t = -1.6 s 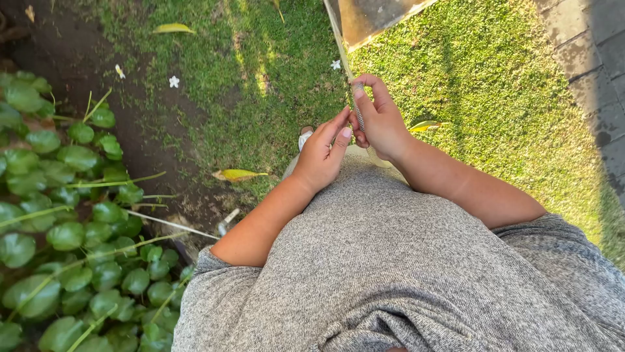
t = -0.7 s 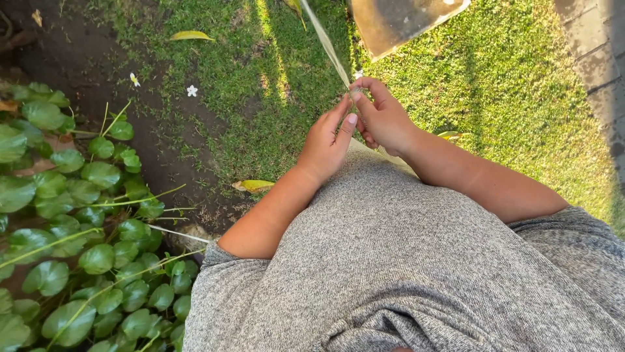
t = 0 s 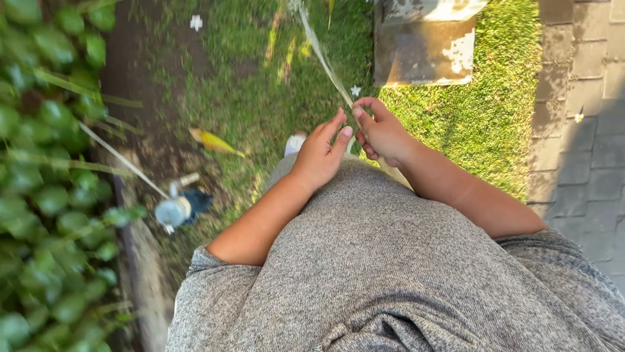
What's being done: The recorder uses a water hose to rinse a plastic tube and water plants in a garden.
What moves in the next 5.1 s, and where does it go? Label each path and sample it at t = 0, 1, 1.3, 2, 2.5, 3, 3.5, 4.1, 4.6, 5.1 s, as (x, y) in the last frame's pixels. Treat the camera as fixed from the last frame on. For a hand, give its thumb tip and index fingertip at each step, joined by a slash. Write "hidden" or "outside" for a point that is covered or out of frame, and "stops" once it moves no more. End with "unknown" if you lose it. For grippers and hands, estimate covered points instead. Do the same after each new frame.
translucent braided garden hose: (363, 128) (294, 229) (251, 277) (213, 321) (219, 323) (247, 311) (330, 290) (463, 298) (477, 294) (412, 309)
left hand: (348, 133)/(342, 111) (283, 243)/(273, 221) (233, 303)/(220, 283) (200, 348)/(191, 325) outside/(190, 332) (229, 328)/(225, 305) (313, 303)/(310, 278) (455, 312)/(447, 282) (471, 316)/(459, 289) (412, 330)/(397, 304)
right hand: (355, 112)/(353, 111) (278, 224)/(279, 219) (234, 274)/(235, 268) (202, 320)/(204, 312) (205, 322)/(206, 312) (234, 307)/(237, 300) (322, 284)/(320, 277) (460, 280)/(452, 272) (474, 280)/(465, 274) (407, 306)/(401, 298)

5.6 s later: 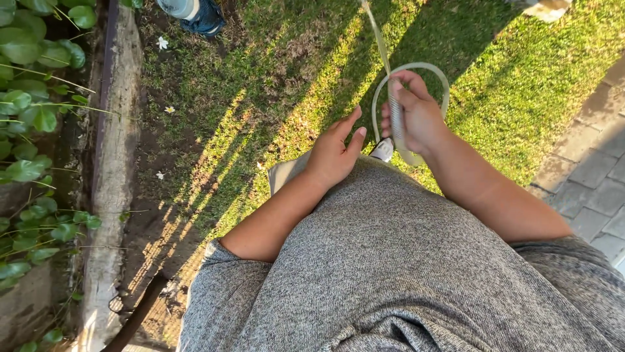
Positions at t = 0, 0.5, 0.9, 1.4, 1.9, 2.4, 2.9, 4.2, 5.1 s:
translucent braided garden hose: (396, 117) (344, 128) (339, 139) (343, 154) (338, 164) (329, 164) (328, 172) (393, 177) (464, 210)
left hand: (363, 132)/(358, 107) (345, 146)/(345, 146) (338, 152)/(331, 159) (314, 160)/(313, 142) (313, 166)/(312, 143) (311, 168)/(310, 145) (307, 171)/(313, 144) (380, 175)/(394, 146) (450, 221)/(466, 194)
right hand: (396, 85)/(389, 81) (347, 87)/(346, 78) (335, 109)/(329, 95) (331, 122)/(326, 120) (326, 131)/(324, 129) (322, 142)/(321, 131) (324, 151)/(324, 139) (398, 159)/(397, 144) (476, 195)/(478, 183)

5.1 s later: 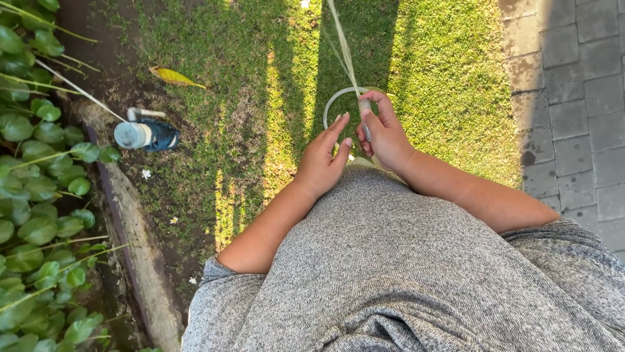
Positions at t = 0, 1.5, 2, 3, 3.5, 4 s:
translucent braided garden hose: (367, 130) (354, 136) (327, 143) (370, 139) (359, 138) (340, 122)
left hand: (350, 143)/(348, 114) (341, 151)/(337, 122) (319, 159)/(310, 133) (357, 155)/(353, 127) (346, 157)/(338, 130) (343, 139)/(341, 117)
right hand: (363, 111)/(360, 101) (350, 124)/(345, 116) (321, 133)/(315, 126) (364, 130)/(360, 122) (353, 129)/(350, 122) (336, 104)/(331, 88)

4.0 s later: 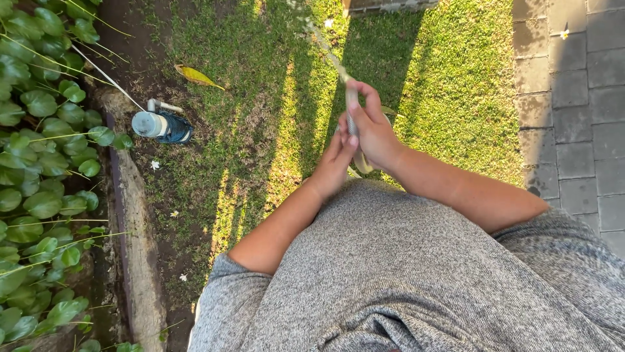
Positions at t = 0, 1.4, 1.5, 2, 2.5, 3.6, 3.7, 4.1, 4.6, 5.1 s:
translucent braided garden hose: (353, 122) (423, 117) (430, 117) (401, 131) (349, 130) (236, 143) (234, 143) (224, 144) stops
left hand: (354, 138)/(353, 119) (415, 155)/(409, 134) (412, 154)/(405, 129) (396, 159)/(392, 138) (339, 156)/(333, 129) (224, 160)/(221, 130) (221, 160)/(218, 130) (214, 161)/(212, 131) stops
right hand: (351, 103)/(348, 89) (430, 96)/(426, 84) (440, 95)/(434, 83) (403, 110)/(395, 104) (350, 112)/(342, 105) (236, 126)/(231, 118) (233, 127)/(229, 118) (223, 127)/(219, 119) (220, 127)/(217, 118) (219, 129)/(214, 122)

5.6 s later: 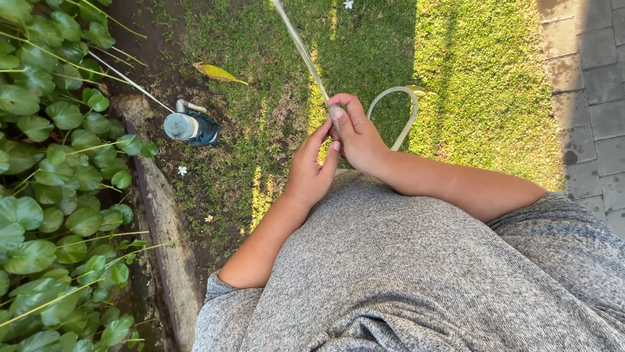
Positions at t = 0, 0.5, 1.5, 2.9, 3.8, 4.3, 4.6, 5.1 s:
translucent braided garden hose: (337, 127) (346, 128) (350, 127) (351, 133) (339, 141) (410, 131) (462, 128) (518, 146)
left hand: (337, 147)/(329, 119) (345, 147)/(340, 121) (349, 148)/(345, 120) (353, 156)/(346, 129) (345, 163)/(336, 139) (416, 150)/(409, 126) (470, 148)/(465, 122) (530, 169)/(523, 142)
right hand: (337, 111)/(327, 105) (347, 113)/(339, 105) (350, 115)/(341, 107) (352, 122)/(343, 115) (339, 129)/(330, 125) (412, 118)/(402, 113) (465, 114)/(454, 109) (522, 135)/(511, 130)

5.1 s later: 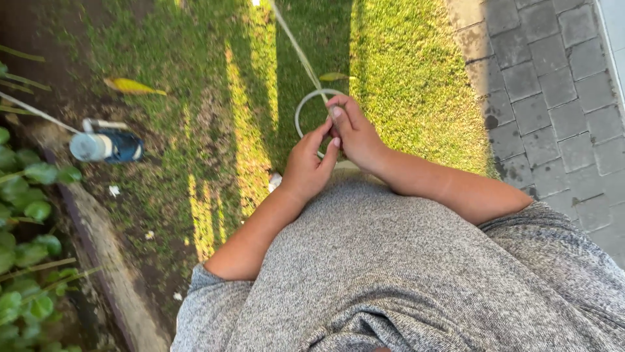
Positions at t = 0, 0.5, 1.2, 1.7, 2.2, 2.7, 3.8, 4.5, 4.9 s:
translucent braided garden hose: (336, 123) (331, 147) (269, 192) (224, 246) (196, 283) (194, 288) (209, 261) (209, 254) (210, 249)
left hand: (337, 144)/(330, 119) (336, 165)/(324, 145) (262, 209)/(256, 194) (221, 264)/(212, 249) (187, 309)/(180, 292) (183, 311)/(172, 292) (200, 286)/(181, 269) (201, 282)/(183, 266) (202, 278)/(181, 263)
right hand: (334, 112)/(327, 108) (325, 135)/(318, 133) (258, 182)/(255, 184) (210, 239)/(210, 241) (181, 278)/(180, 280) (176, 279)/(174, 280) (190, 252)/(188, 253) (191, 246)/(190, 249) (191, 241)/(190, 243)

